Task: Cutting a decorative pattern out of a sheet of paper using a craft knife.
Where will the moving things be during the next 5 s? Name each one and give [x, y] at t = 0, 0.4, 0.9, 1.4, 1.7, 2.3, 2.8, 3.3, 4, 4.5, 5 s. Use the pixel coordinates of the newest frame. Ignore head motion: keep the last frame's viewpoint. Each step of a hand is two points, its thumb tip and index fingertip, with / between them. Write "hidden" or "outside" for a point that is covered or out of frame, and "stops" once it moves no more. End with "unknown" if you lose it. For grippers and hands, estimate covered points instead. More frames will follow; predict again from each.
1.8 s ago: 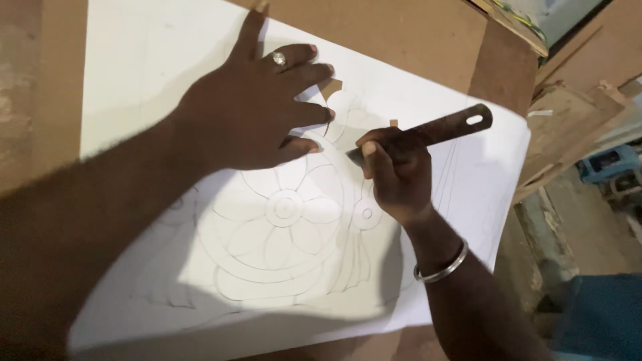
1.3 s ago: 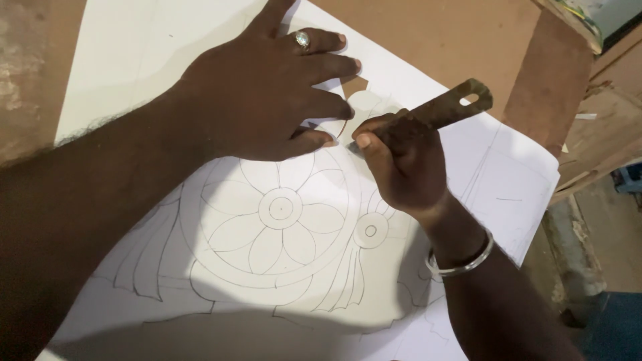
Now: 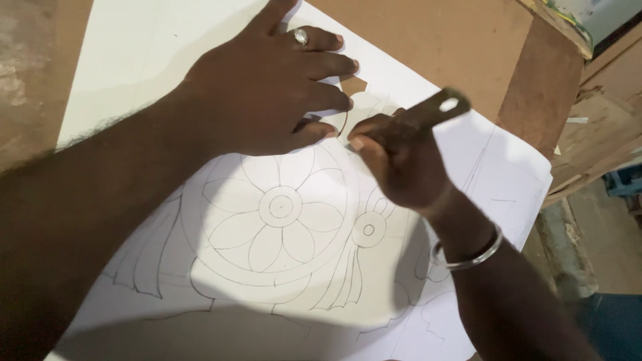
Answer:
dark metal craft knife: [409, 122] [411, 108] [415, 110] [401, 125] [391, 126] [392, 131] [395, 134] [392, 134] [395, 134] [412, 107] [404, 99]
left hand: [322, 135]/[331, 114] [323, 136]/[334, 107] [329, 128]/[338, 96] [314, 114]/[338, 85] [307, 89]/[336, 50] [316, 91]/[334, 50] [324, 92]/[333, 52] [324, 89]/[329, 54] [327, 92]/[334, 41] [324, 93]/[324, 40] [324, 82]/[314, 46]
right hand: [354, 138]/[356, 144] [357, 142]/[359, 143] [365, 141]/[363, 133] [356, 131]/[353, 127] [347, 133]/[345, 134] [349, 138]/[349, 139] [349, 133]/[350, 136] [350, 136]/[350, 140] [353, 129]/[348, 132] [366, 126]/[361, 125] [339, 144]/[341, 142]

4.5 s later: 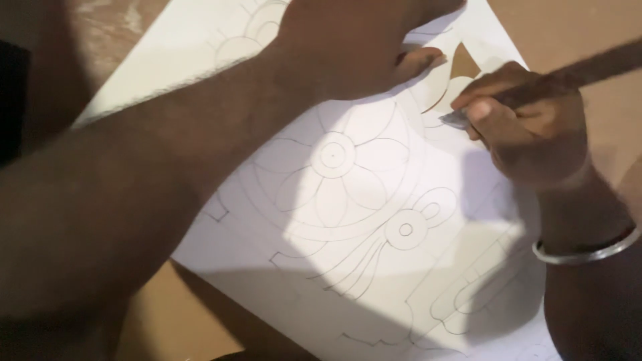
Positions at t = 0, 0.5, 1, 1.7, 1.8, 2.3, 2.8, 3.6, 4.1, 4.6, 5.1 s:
dark metal craft knife: [547, 85] [542, 71] [540, 70] [514, 71] [517, 70] [605, 88] [601, 81] outside [579, 238] [460, 250] [526, 276]
left hand: [437, 63]/[449, 5] [439, 51]/[435, 13] [440, 49]/[422, 14] [437, 48]/[433, 10] [437, 50]/[438, 6] [437, 66]/[456, 1] [438, 65]/outside [444, 64]/outside [458, 82]/[473, 11] [453, 73]/[470, 4] [451, 78]/[464, 11]
right hand: [481, 103]/[471, 104] [447, 117]/[444, 119] [439, 122]/[446, 121] [437, 116]/[446, 117] [440, 115]/[444, 120] [535, 95]/[514, 115] [501, 95]/[484, 119] [529, 109]/[517, 112] [548, 186]/[548, 144] [445, 186]/[439, 162] [501, 221]/[504, 177]

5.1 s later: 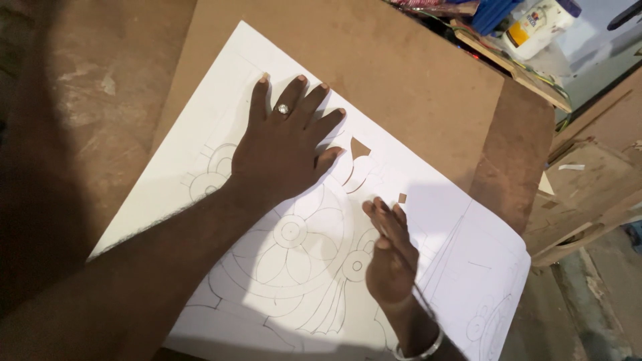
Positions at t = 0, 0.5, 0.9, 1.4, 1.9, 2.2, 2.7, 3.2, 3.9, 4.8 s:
dark metal craft knife: [409, 276] [392, 281] [388, 259] [411, 249] [478, 213] [448, 174] [447, 171] [446, 166] [443, 164] [439, 166]
white paper sheet with drawn pattern: [334, 239] [338, 235] [358, 230] [374, 225] [383, 241] [375, 244] stops
left hand: [338, 152]/[336, 109] [335, 150]/[336, 110] [331, 156]/[326, 110] [339, 202]/[334, 148] [352, 199]/[350, 158] [356, 202]/[359, 156] [354, 202]/[355, 155] [353, 204]/[352, 156] [351, 207]/[346, 159] [350, 208]/[346, 159]
right hand: [391, 241]/[386, 211] [370, 237]/[366, 216] [377, 224]/[374, 205] [392, 213]/[387, 201] [440, 197]/[433, 181] [400, 169]/[399, 169] [402, 162]/[398, 163] [400, 162]/[396, 161] [395, 161]/[389, 164] [392, 163]/[384, 169]

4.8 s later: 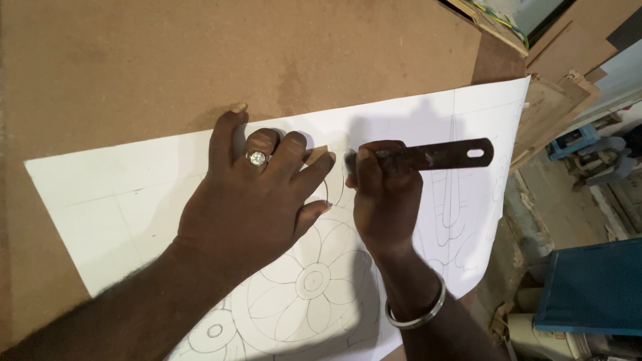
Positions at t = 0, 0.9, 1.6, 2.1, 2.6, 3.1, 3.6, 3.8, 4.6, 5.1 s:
dark metal craft knife: [419, 157] [416, 165] [413, 189] [486, 267] hidden hidden hidden hidden [382, 175] [384, 172]
white paper sheet with drawn pattern: [341, 233] [341, 233] [341, 233] [355, 240] [355, 207] [346, 201] [400, 212] [412, 199] [377, 150] [377, 150]
left hand: [324, 210]/[317, 151] [324, 208]/[318, 150] [326, 206]/[325, 150] [325, 225]/[331, 158] [303, 221]/[309, 157] [287, 210]/[290, 147] [305, 253]/[293, 192] [319, 240]/[310, 187] [313, 210]/[304, 167] [314, 209]/[303, 168]
right hand: [367, 153]/[358, 158] [364, 162]/[356, 167] [366, 173]/[365, 170] [478, 280]/[478, 270] [446, 262]/[453, 241] [428, 251]/[432, 231] unknown

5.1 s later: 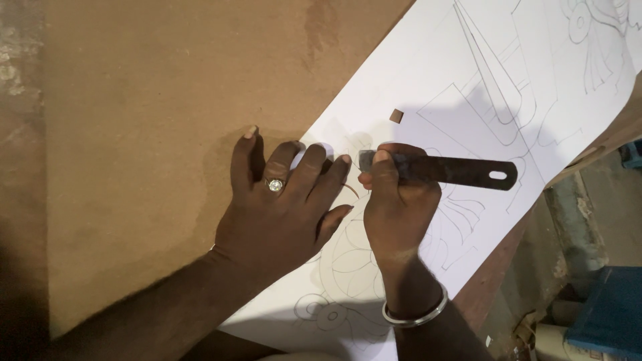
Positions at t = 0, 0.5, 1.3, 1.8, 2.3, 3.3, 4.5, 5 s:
dark metal craft knife: [438, 169] [441, 160] [431, 163] [423, 165] [420, 173] [431, 97] [421, 75] [423, 86]
left hand: [348, 210]/[338, 160] [347, 208]/[337, 159] [343, 211]/[330, 160] [341, 208]/[330, 158] [341, 207]/[331, 155] [338, 179]/[336, 126] [341, 173]/[337, 123] [339, 172]/[336, 120]
right hand: [383, 156]/[379, 154] [383, 150]/[377, 150] [373, 154]/[367, 155] [367, 157]/[363, 161] [365, 161]/[360, 163] [369, 104]/[363, 101] [367, 101]/[365, 115] [373, 108]/[366, 112]

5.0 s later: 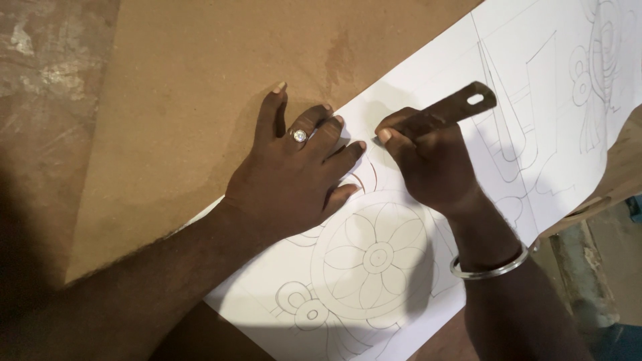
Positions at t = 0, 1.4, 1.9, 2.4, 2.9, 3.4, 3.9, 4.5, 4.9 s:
dark metal craft knife: [435, 116] [454, 189] [456, 188] [466, 194] [481, 192] [485, 195] [458, 198] [449, 186] [447, 174]
white paper sheet with drawn pattern: [431, 191] [405, 185] [404, 191] [412, 190] [418, 171] [429, 179] [468, 170] stops
left hand: [355, 191]/[354, 143] [354, 191]/[354, 124] [355, 201]/[355, 130] [367, 238]/[364, 156] [375, 257]/[366, 184] [355, 242]/[362, 180] [351, 246]/[357, 173] [353, 246]/[353, 170] [351, 245]/[352, 169]
right hand: [388, 134]/[382, 137] [403, 163]/[402, 162] [409, 163]/[408, 158] [425, 166]/[426, 159] [441, 170]/[440, 157] [449, 173]/[446, 162] [411, 179]/[410, 178] [400, 174]/[396, 172] [400, 168]/[395, 169]

